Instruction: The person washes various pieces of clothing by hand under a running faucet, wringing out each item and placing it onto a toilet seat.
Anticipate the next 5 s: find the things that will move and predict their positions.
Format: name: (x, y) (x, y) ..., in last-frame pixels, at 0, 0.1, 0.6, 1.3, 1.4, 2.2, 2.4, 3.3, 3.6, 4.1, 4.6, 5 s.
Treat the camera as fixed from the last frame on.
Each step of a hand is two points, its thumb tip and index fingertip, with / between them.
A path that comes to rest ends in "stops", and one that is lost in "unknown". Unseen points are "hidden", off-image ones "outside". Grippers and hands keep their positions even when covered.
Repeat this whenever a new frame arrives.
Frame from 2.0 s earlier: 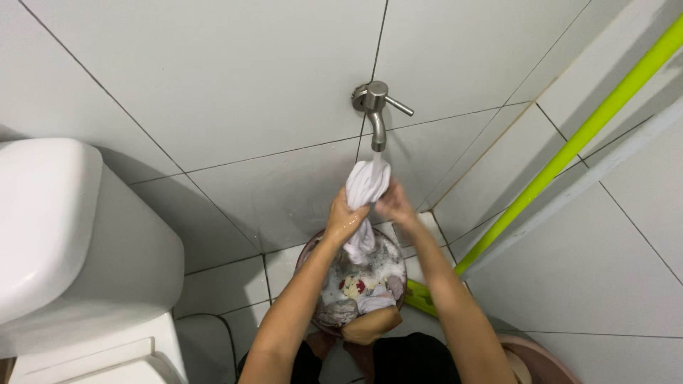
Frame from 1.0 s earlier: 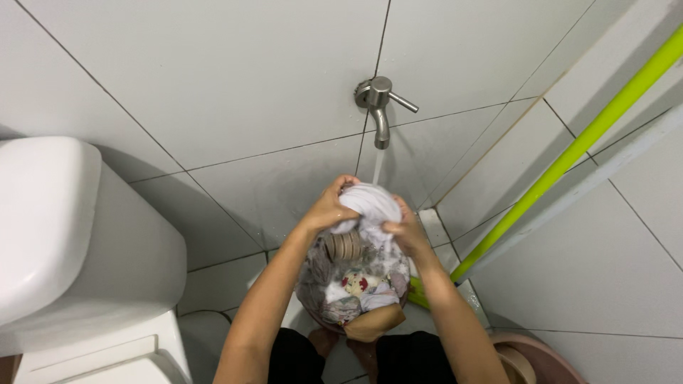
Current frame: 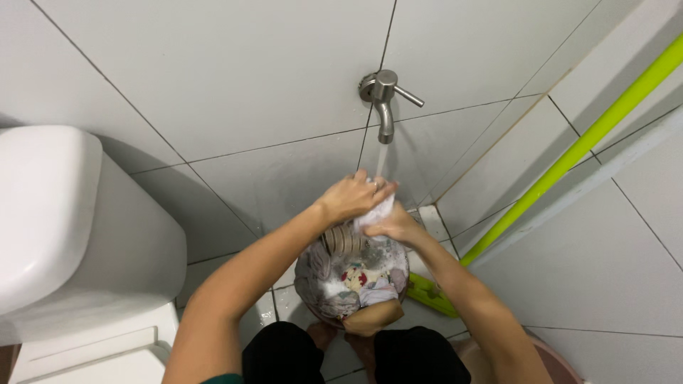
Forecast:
white garment: (376, 211) (373, 210) (365, 201) (367, 221) (371, 227) (336, 254) (345, 268) (341, 277) (358, 290) (341, 275) (325, 232) (263, 310)
left hand: (370, 198)/(391, 184) (368, 195)/(372, 186) (354, 216)/(372, 181) (384, 215)/(380, 210) (385, 222)/(376, 215) (349, 235)/(352, 231) (368, 256)/(366, 243) (281, 227)/(317, 188) (351, 271)/(369, 230) (357, 254)/(353, 237) (342, 229)/(334, 203) (284, 328)/(250, 257)
right hand: (363, 232)/(364, 212) (359, 227)/(364, 214) (377, 216)/(349, 207) (346, 253)/(348, 238) (345, 253)/(350, 236) (353, 284)/(319, 267) (330, 294)/(320, 280) (348, 285)/(313, 279) (361, 285)/(321, 279) (319, 279)/(317, 273) (320, 244)/(317, 236) (280, 334)/(274, 293)

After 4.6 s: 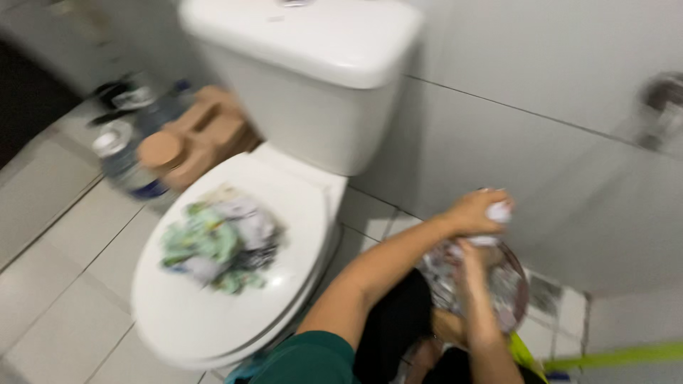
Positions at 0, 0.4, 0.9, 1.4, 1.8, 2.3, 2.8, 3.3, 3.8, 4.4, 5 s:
white garment: (489, 222) (445, 214) (314, 224) (288, 210) stops
floral garment with yellow trim: hidden hidden hidden hidden hidden hidden hidden (489, 295) (503, 272) (501, 256) (503, 259)
left hand: (503, 232)/(510, 207) (436, 245)/(447, 181) (314, 264)/(311, 203) (238, 275)/(231, 211) (241, 276)/(233, 210) (411, 277)/(428, 233) (452, 256)/(454, 254) (486, 292)/(501, 282) (503, 273)/(508, 268) (496, 231)/(510, 226) (511, 280)/(538, 245)
right hand: (460, 236)/(459, 230) (406, 259)/(417, 231) (326, 229)/(335, 213) (298, 219)/(316, 192) (290, 217)/(316, 188) (417, 252)/(426, 239) (507, 266)/(512, 263) (552, 289)/(554, 279) (538, 295)/(549, 279) (521, 272)/(529, 273) (482, 272)/(493, 260)

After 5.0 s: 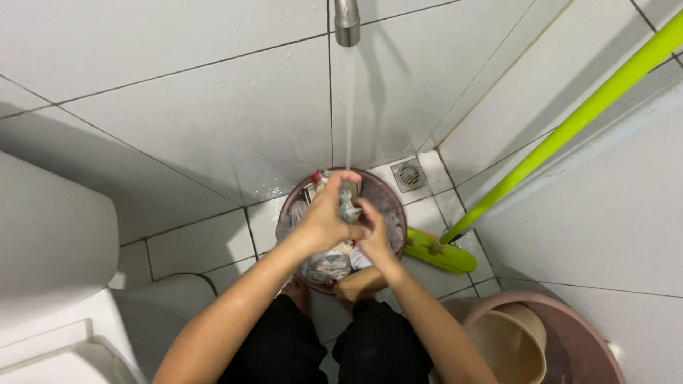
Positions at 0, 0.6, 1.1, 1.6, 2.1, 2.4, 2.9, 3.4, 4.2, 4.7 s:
floral garment with yellow trim: (348, 203) (362, 218) (350, 206) (338, 205) (361, 195) (350, 195) (357, 201) (363, 156) (367, 178) (373, 163)
left hand: (360, 230)/(357, 176) (351, 221)/(342, 207) (342, 191)/(326, 191) (323, 176)/(322, 171) (331, 195)/(336, 177) (342, 215)/(344, 193) (344, 189)/(350, 183) (340, 130)/(340, 120) (370, 139)/(358, 125) (338, 178)/(321, 171)
right hand: (346, 220)/(347, 201) (363, 222)/(364, 200) (388, 215)/(390, 207) (381, 219)/(387, 218) (382, 193)/(377, 176) (364, 225)/(356, 201) (370, 185)/(367, 174) (397, 126)/(390, 135) (388, 144)/(369, 148) (391, 155)/(395, 140)

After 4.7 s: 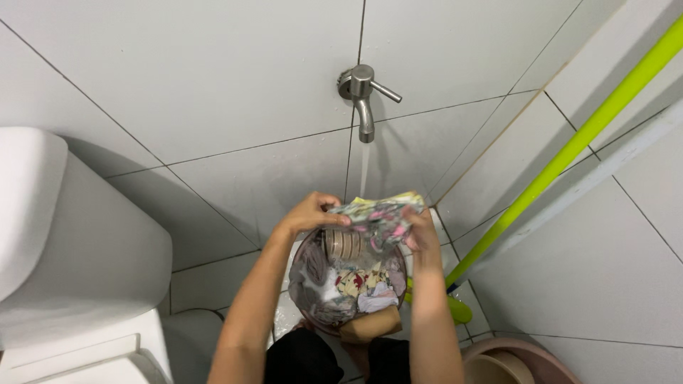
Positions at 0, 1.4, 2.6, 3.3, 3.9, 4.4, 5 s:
floral garment with yellow trim: (379, 218) (368, 205) (359, 229) (385, 222) (350, 219) (364, 205) (354, 225)
left hand: (351, 229)/(336, 222) (346, 193)/(343, 179) (352, 217)/(353, 209) (397, 218)/(386, 228) (346, 217)/(338, 203) (354, 180)/(346, 190) (373, 191)/(367, 194)
right hand: (394, 212)/(396, 200) (412, 190)/(389, 184) (355, 223)/(358, 205) (401, 192)/(378, 198) (349, 218)/(353, 203) (394, 187)/(379, 187) (372, 187)/(356, 190)

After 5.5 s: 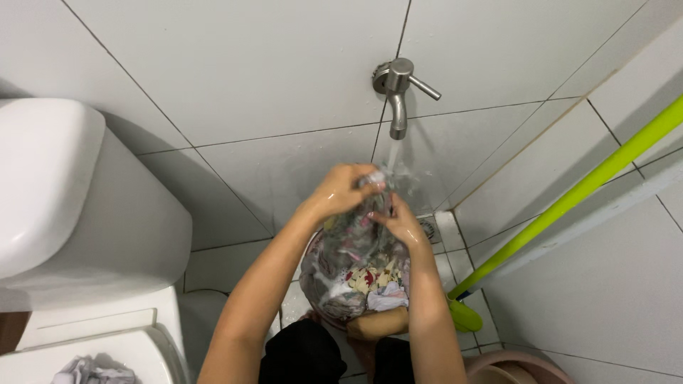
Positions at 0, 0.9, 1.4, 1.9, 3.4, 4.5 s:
floral garment with yellow trim: (357, 222) (365, 226) (381, 218) (375, 212) (392, 217) (385, 196)
left hand: (379, 192)/(375, 184) (383, 190)/(375, 187) (372, 211)/(368, 202) (406, 189)/(398, 196) (417, 205)/(401, 214) (369, 166)/(368, 167)
right hand: (368, 217)/(374, 197) (397, 180)/(387, 179) (405, 218)/(405, 203) (440, 178)/(422, 186) (407, 187)/(392, 181) (407, 187)/(394, 183)

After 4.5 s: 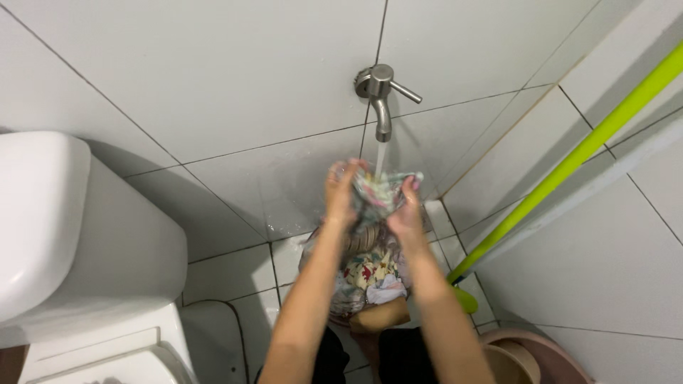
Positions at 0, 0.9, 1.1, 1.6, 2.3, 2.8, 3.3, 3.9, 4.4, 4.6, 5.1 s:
floral garment with yellow trim: (379, 194) (396, 193) (375, 193) (351, 204) (363, 202) (384, 200) (371, 211) (376, 213) (369, 205) (379, 199) (390, 196)
left hand: (360, 165)/(360, 166) (398, 198)/(397, 183) (389, 187)/(377, 183) (316, 199)/(311, 193) (354, 212)/(357, 191) (371, 193)/(369, 182) (381, 201)/(389, 193) (389, 213)/(385, 207) (384, 190)/(389, 180) (399, 189)/(396, 180) (393, 170)/(403, 166)
right hand: (400, 183)/(386, 180) (348, 216)/(370, 189) (347, 214)/(365, 199) (384, 202)/(387, 184) (385, 217)/(382, 190) (371, 208)/(365, 199) (385, 213)/(362, 215) (364, 230)/(366, 225) (395, 205)/(354, 204) (377, 194)/(367, 196) (376, 206)/(366, 201)

